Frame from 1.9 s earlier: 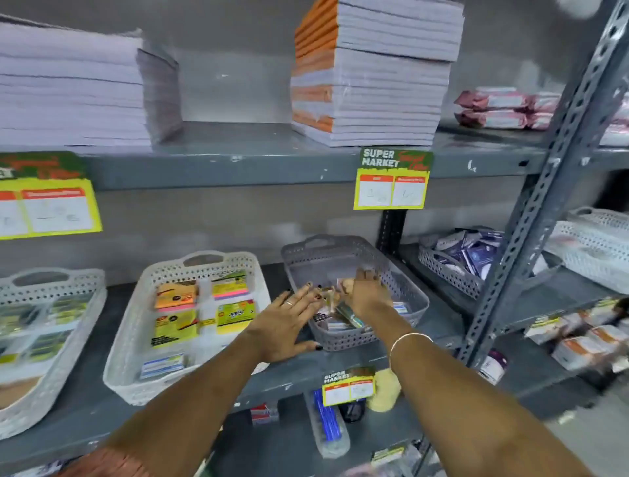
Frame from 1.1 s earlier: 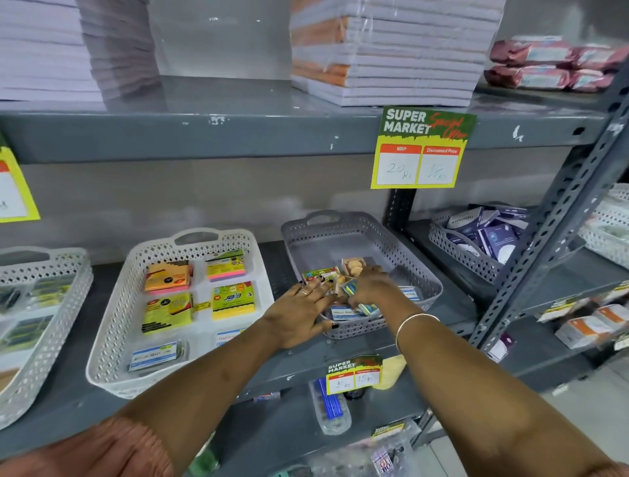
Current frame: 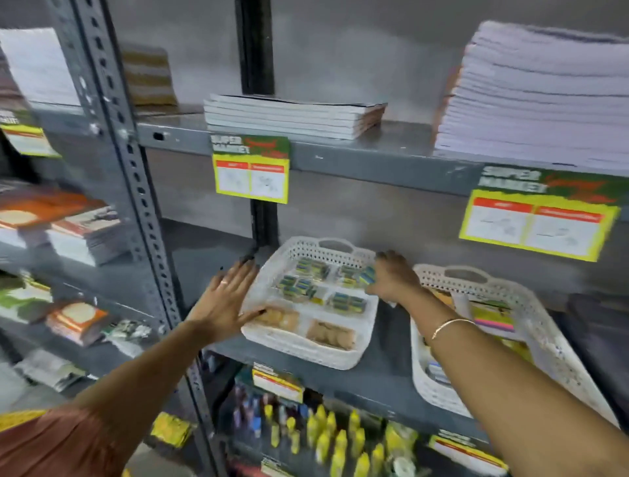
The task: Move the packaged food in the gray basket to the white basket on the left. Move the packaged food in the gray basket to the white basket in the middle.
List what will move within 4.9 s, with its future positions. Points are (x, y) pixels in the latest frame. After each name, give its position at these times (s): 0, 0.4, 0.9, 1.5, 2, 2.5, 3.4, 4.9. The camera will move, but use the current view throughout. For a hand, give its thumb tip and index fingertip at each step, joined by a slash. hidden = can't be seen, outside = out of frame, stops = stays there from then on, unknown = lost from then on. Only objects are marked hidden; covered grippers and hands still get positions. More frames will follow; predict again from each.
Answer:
blue-green striped small pack: (368, 275) (336, 295) (338, 304) stops
orange biscuit pack: outside outside outside outside outside outside outside (321, 323)
left hand: (267, 310)/(255, 269) (240, 346)/(236, 298) (245, 356)/(242, 304) (244, 356)/(241, 304) (266, 308)/(242, 270) outside/(607, 376) outside (276, 330)/(284, 291)
right hand: (364, 289)/(375, 261) (334, 306)/(343, 272) (340, 316)/(338, 284) (327, 303)/(342, 269) (408, 282)/(426, 254) outside outside (309, 335)/(322, 318)

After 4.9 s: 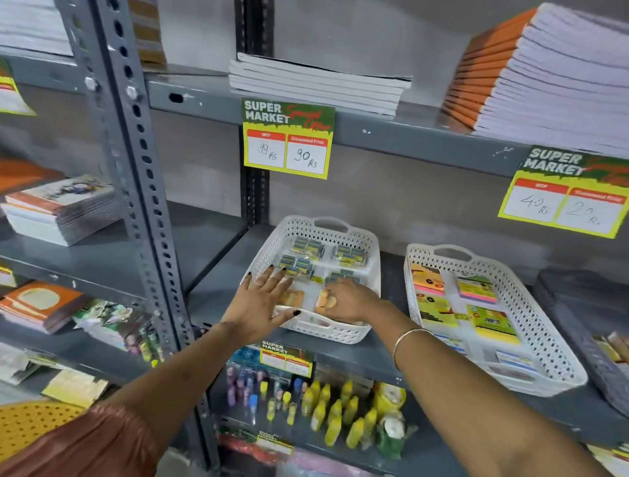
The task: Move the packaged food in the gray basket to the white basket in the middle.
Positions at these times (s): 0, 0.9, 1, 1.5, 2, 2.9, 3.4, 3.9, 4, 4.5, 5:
small clear box with blue label: hidden hidden hidden outside outside (453, 330) stops
pink and white sticky note pack: outside outside outside outside outside outside outside hidden hidden hidden (614, 368)
left hand: (296, 308)/(292, 270) (432, 336)/(423, 287) (493, 351)/(482, 300) (615, 416)/(612, 362) (621, 414)/(607, 358) (433, 388)/(400, 327) (428, 386)/(400, 328) stops
right hand: (318, 312)/(327, 296) (458, 291)/(465, 264) (507, 303)/(513, 277) outside/(615, 372) outside (452, 342)/(445, 319) (449, 350)/(434, 314) (599, 309)/(591, 296) (606, 329)/(598, 315) (603, 348)/(590, 334) (613, 353)/(595, 329)

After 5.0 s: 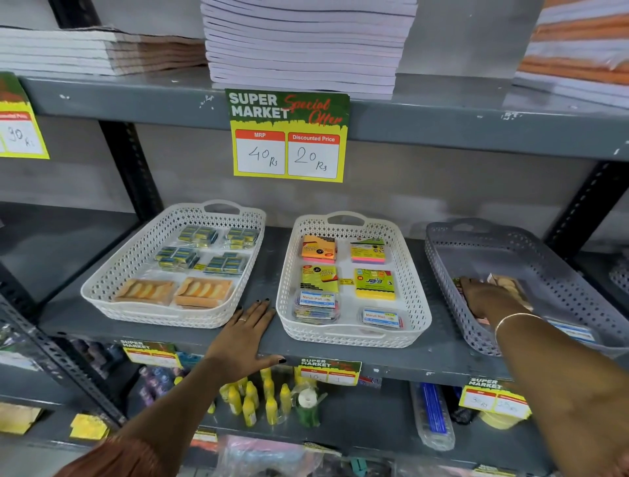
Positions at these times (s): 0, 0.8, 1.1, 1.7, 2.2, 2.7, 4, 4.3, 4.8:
pink and white sticky note pack: (472, 308) (390, 229) (360, 263) (363, 279) (370, 283) stops
green sticky note pack: (473, 289) (473, 289) (473, 289) (473, 289) (473, 289) (471, 298) (397, 220) (317, 254) (313, 275)
right hand: (476, 294)/(467, 273) (384, 250)/(397, 219) (361, 284)/(363, 250) (366, 297)/(365, 267) (441, 244)/(441, 236) (461, 284)/(458, 279) (390, 241)/(406, 220) (318, 274)/(324, 242) (311, 287)/(313, 265)

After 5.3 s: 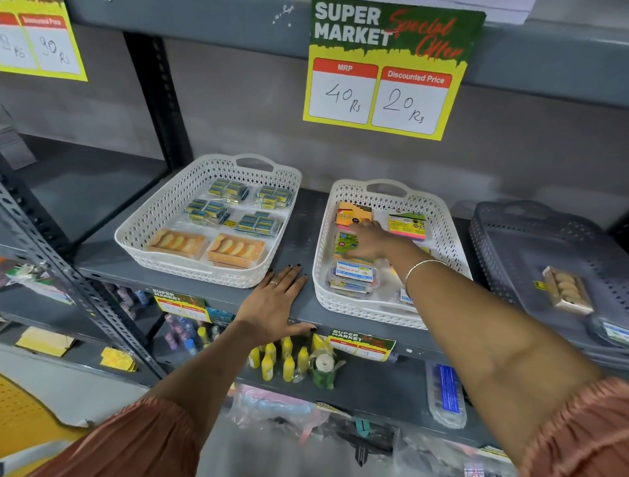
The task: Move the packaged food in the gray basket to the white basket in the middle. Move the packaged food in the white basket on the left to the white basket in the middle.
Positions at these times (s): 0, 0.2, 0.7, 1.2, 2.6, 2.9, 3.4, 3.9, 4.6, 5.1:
brown biscuit pack: (567, 289) (567, 289) (567, 289) (570, 282) (178, 212) (168, 233) (168, 234) (177, 237) stops
left hand: (317, 326)/(306, 268) (318, 325)/(306, 269) (335, 331)/(314, 276) (338, 329)/(312, 282) (139, 289)/(116, 234) (144, 286)/(130, 241) (144, 281)/(129, 241) (161, 240)/(149, 196) (509, 354)/(509, 288) (525, 362)/(542, 307)
right hand: (344, 251)/(350, 224) (360, 235)/(371, 213) (525, 250)/(541, 238) (550, 276)/(569, 274) (193, 223)/(199, 194) (188, 246)/(187, 215) (177, 249)/(180, 218) (261, 195)/(274, 163) (567, 297)/(576, 271) (612, 337)/(607, 328)

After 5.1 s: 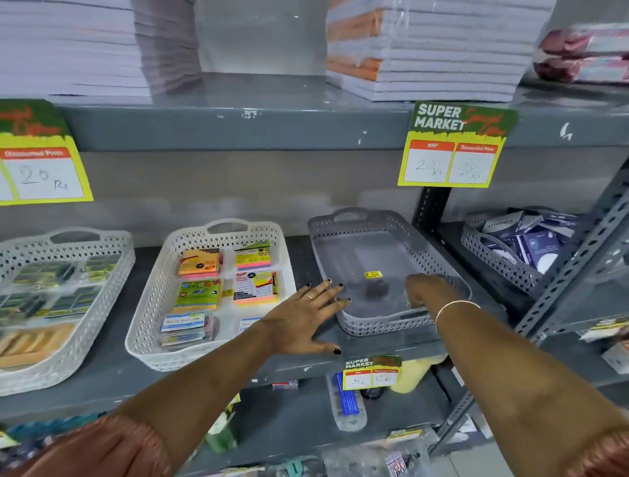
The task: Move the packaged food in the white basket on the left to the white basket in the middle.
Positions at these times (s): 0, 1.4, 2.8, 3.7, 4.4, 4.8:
small clear box with blue label: (184, 322) (184, 322) (199, 323) (196, 330) stops
left hand: (342, 350)/(349, 296) (171, 353)/(179, 297) (195, 335)/(199, 310) (203, 313)/(206, 280) (207, 314)/(209, 279) (201, 297)/(197, 252)
right hand: (419, 300)/(418, 293) (250, 328)/(241, 300) (260, 331)/(245, 301) (258, 307)/(250, 271) (263, 304)/(254, 271) (236, 284)/(236, 243)

